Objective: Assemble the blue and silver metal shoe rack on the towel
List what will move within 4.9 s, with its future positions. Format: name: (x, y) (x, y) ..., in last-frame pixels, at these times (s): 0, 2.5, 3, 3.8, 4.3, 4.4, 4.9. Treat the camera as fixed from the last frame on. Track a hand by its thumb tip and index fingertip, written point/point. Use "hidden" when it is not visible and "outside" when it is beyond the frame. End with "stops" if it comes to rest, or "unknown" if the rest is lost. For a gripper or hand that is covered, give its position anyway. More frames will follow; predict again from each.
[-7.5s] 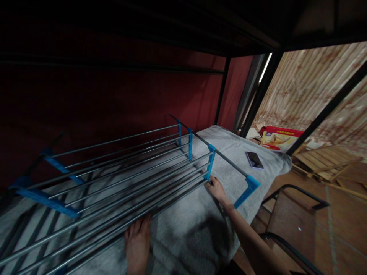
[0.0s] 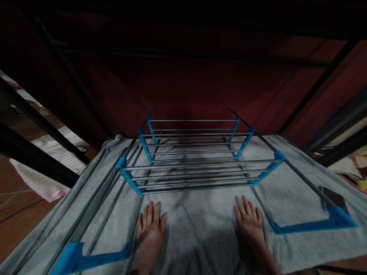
silver metal rod: hidden (114, 199) (107, 205) (60, 208) (130, 220) (142, 222) (193, 231)
left hand: (161, 215)/(157, 202) (103, 234)/(108, 220) (97, 238)/(101, 223) outside unknown
right hand: (240, 215)/(234, 205) (227, 224)/(225, 207) (227, 223)/(226, 207) (225, 221)/(225, 208) (225, 219)/(224, 206) (225, 219)/(224, 206) (228, 223)/(223, 212)

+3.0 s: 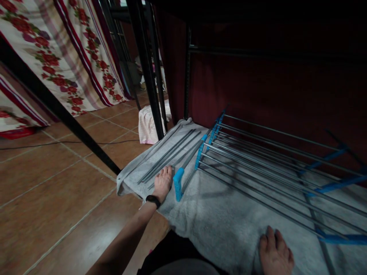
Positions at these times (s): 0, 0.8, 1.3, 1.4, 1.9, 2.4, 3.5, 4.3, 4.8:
silver metal rod: (178, 160) (164, 146) (191, 177) (197, 184) (229, 220) (238, 225) (251, 241) (255, 246) (253, 245)
left hand: (169, 175)/(171, 168) (157, 200)/(155, 209) unknown
right hand: (265, 243)/(270, 229) (264, 239)/(267, 228) (264, 237)/(267, 226) (264, 237)/(267, 226) (267, 243)/(264, 230) (244, 237)/(239, 220) (235, 239)/(229, 224) (242, 247)/(235, 229) (232, 239)/(226, 226)

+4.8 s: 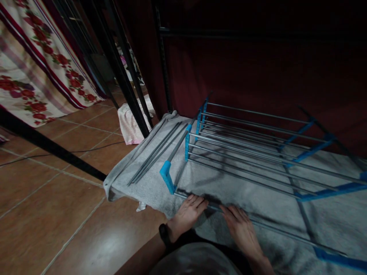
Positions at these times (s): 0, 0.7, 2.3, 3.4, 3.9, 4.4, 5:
blue and silver shoe rack frame: (245, 158) (245, 158) (240, 149) (238, 149) (236, 149) (241, 156) (241, 156)
silver metal rod: (244, 218) (239, 217) (235, 210) (232, 214) (226, 212) (230, 216) (234, 218)
left hand: (202, 210)/(208, 205) (197, 207)/(205, 204) (207, 205)/(218, 199) (258, 228)/(264, 226) (252, 226)/(264, 226) (264, 236)/(267, 229) (167, 200)/(169, 196)
right hand: (226, 217)/(219, 208) (221, 214)/(215, 206) (323, 247)/(317, 241) (338, 250)/(320, 240) (336, 251)/(321, 241) (288, 255)/(295, 244) (205, 211)/(199, 202)

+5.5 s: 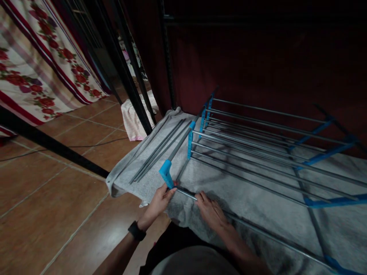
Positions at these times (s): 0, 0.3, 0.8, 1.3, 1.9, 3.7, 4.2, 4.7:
silver metal rod: (238, 220) (243, 225) (247, 223) (247, 224) (248, 223) (242, 214) (242, 222) (242, 222)
right hand: (198, 203)/(196, 202) (200, 207)/(197, 208) (201, 207)/(198, 208) (201, 207)/(199, 206) (201, 207)/(198, 206) (233, 224)/(226, 210) (232, 228)/(224, 212) (232, 228)/(225, 214)

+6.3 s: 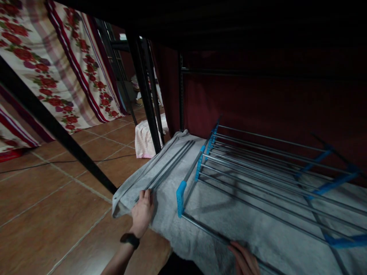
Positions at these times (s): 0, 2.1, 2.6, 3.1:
silver metal rod: (166, 170) (259, 260) (254, 267) (251, 263)

